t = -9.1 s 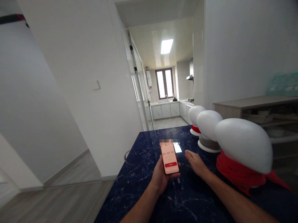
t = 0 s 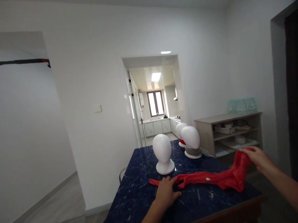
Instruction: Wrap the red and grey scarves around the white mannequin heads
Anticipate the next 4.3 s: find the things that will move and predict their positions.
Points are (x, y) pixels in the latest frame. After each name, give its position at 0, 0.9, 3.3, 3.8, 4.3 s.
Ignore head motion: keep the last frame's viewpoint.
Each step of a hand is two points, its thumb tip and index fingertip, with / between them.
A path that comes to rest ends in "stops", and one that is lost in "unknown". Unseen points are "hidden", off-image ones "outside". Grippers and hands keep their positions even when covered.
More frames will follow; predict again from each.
white mannequin head: (162, 152) (163, 152) (135, 147) stops
white mannequin head: (191, 140) (191, 140) (182, 144) (159, 155) (161, 155)
red scarf: (219, 178) (197, 184) stops
grey scarf: (193, 151) (193, 151) (184, 155) (187, 164) (180, 167)
left hand: (179, 195)/(178, 179) (169, 166)/(162, 159) (160, 182)/(156, 172) (165, 182)/(158, 164) (166, 181)/(154, 164)
right hand: (240, 146)/(240, 150) (180, 163)/(179, 166) (181, 151)/(182, 148) (170, 170)/(168, 168) (192, 167)/(194, 171)

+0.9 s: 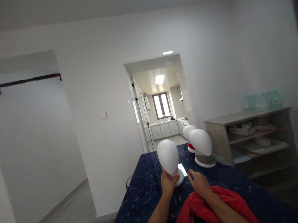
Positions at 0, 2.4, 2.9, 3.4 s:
white mannequin head: (169, 160) (140, 154) stops
white mannequin head: (202, 145) (191, 150) (165, 163) (167, 163)
grey scarf: (205, 159) (194, 165) (198, 177) (190, 181)
left hand: (178, 176)/(169, 167) (167, 195)/(163, 182) (174, 196)/(165, 173) (174, 194)/(160, 172)
right hand: (190, 173)/(189, 176) (190, 158)/(191, 155) (179, 181)/(176, 179) (205, 180)/(208, 185)

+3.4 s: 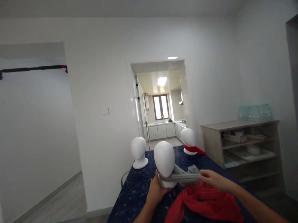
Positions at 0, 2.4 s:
grey scarf: (185, 177) (203, 195)
left hand: (169, 190)/(157, 170) (170, 177)/(163, 166)
right hand: (198, 177)/(201, 182) (177, 211)/(171, 201)

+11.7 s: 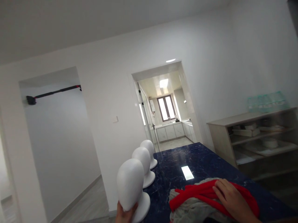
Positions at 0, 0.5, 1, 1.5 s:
white mannequin head: (131, 187) (151, 166) (167, 151) (176, 155)
right hand: (214, 188)/(214, 189) (229, 174)/(228, 177) (232, 178)/(233, 184) (229, 178)/(232, 184)

